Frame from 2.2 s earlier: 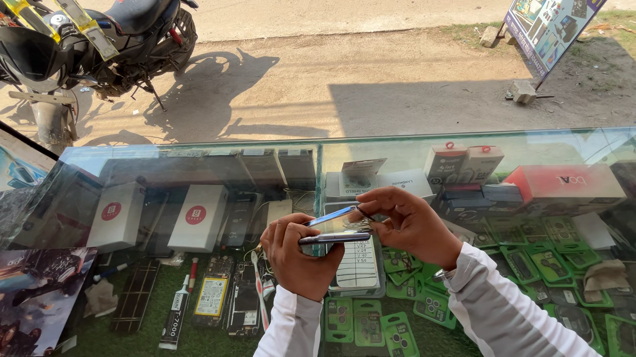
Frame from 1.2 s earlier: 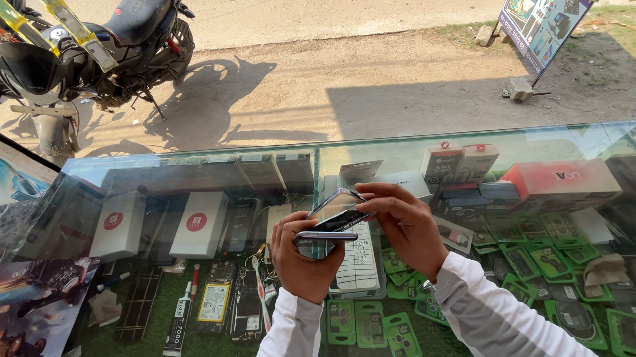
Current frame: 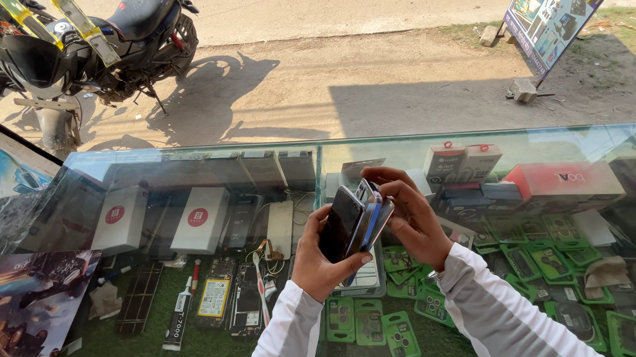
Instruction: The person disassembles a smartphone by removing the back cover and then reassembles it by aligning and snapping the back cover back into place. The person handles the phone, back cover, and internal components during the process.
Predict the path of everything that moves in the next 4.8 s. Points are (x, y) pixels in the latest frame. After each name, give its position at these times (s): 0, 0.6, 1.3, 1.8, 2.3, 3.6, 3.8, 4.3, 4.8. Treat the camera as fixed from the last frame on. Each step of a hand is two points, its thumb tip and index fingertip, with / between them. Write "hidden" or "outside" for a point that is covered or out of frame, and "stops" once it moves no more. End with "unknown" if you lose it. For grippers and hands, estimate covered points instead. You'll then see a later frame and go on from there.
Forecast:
smartphone body with exposed internals: (341, 224) (308, 213) (301, 212) (299, 208) (301, 220) (276, 224) (278, 225) (287, 228) (292, 230)
iridescent phone back cover: (378, 224) (330, 210) (321, 208) (330, 196) (377, 169) (353, 185) (352, 185) (347, 198) (344, 203)
clear phone case: (367, 217) (323, 210) (311, 209) (303, 208) (297, 218) (316, 256) stops
left hand: (367, 257)/(337, 207) (335, 230)/(305, 201) (331, 227)/(297, 200) (327, 222)/(299, 196) (290, 223)/(310, 193) (241, 221)/(289, 186) (238, 222)/(293, 185) (246, 223)/(308, 185) (251, 225)/(315, 188)
right hand: (390, 220)/(374, 199) (352, 226)/(358, 193) (341, 243)/(347, 247) (351, 222)/(355, 223) (398, 191)/(389, 181) (377, 202)/(367, 185) (375, 204)/(368, 184) (355, 230)/(362, 179) (353, 236)/(366, 173)

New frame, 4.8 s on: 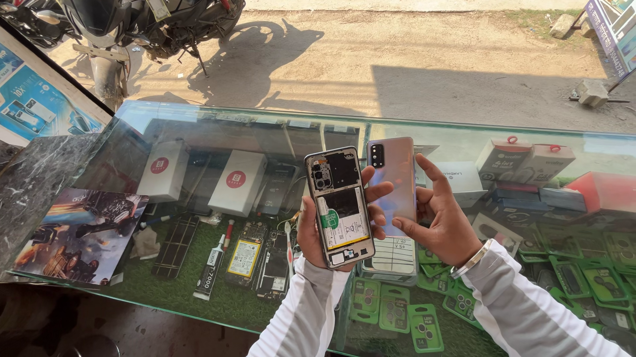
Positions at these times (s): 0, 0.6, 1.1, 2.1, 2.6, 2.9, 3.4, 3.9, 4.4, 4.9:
smartphone body with exposed internals: (340, 206) (337, 209) (340, 210) (345, 210) (343, 209) (337, 205) (328, 201) (325, 201) (318, 199) (332, 200)
iridescent phone back cover: (393, 186) (400, 182) (397, 183) (397, 184) (396, 185) (394, 189) (392, 192) (393, 192) (411, 174) (392, 192)
left hand: (300, 195)/(368, 166) (295, 198)/(365, 168) (301, 197)/(370, 168) (307, 196)/(375, 170) (304, 195)/(371, 167) (295, 193)/(361, 163) (282, 195)/(337, 175) (280, 196)/(328, 182) (283, 197)/(321, 169) (298, 195)/(338, 166)
right hand: (398, 221)/(421, 158) (402, 220)/(426, 157) (402, 219)/(424, 157) (403, 214)/(421, 157) (404, 214)/(417, 160) (404, 213)/(397, 196) (406, 210)/(398, 207) (406, 211)/(398, 208) (428, 193)/(455, 154) (396, 220)/(399, 207)

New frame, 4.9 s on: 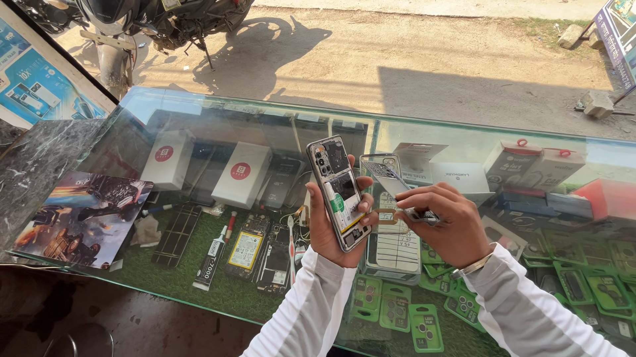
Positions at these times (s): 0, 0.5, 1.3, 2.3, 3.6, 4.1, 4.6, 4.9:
smartphone body with exposed internals: (339, 193) (362, 182) (398, 183) (349, 193) outside outside outside outside
iridescent phone back cover: (399, 188) (390, 188) hidden (378, 190) outside outside outside outside
clear phone case: (389, 210) (389, 210) (389, 210) (389, 210) outside outside outside outside
left hand: (305, 186)/(346, 160) (377, 200)/(343, 155) (393, 216)/(372, 161) (337, 192)/(340, 177) outside outside outside outside
right hand: (402, 216)/(405, 203) (400, 217)/(395, 197) (418, 202)/(428, 176) (389, 218)/(405, 177) outside/(158, 353) outside outside outside

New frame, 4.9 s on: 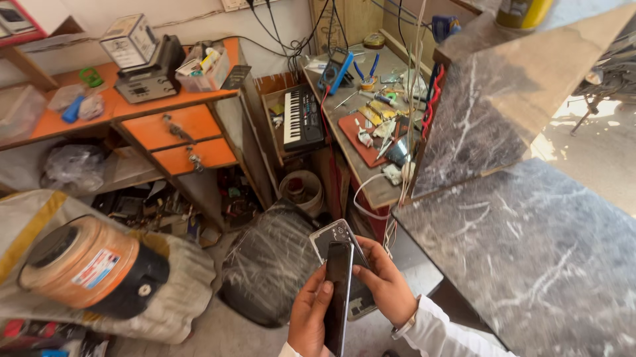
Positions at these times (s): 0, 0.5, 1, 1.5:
smartphone body with exposed internals: (338, 296) (318, 178) (355, 109) (351, 109)
iridescent phone back cover: (344, 260) (322, 168) (351, 104) (348, 108)
clear phone case: (345, 268) (322, 172) (351, 108) (348, 112)
left hand: (327, 285)/(332, 265) (313, 165)/(315, 163) (359, 96)/(359, 96) (348, 96)/(340, 93)
right hand: (355, 270)/(351, 241) (390, 250)/(390, 239) (410, 274)/(420, 272) (400, 274)/(410, 273)

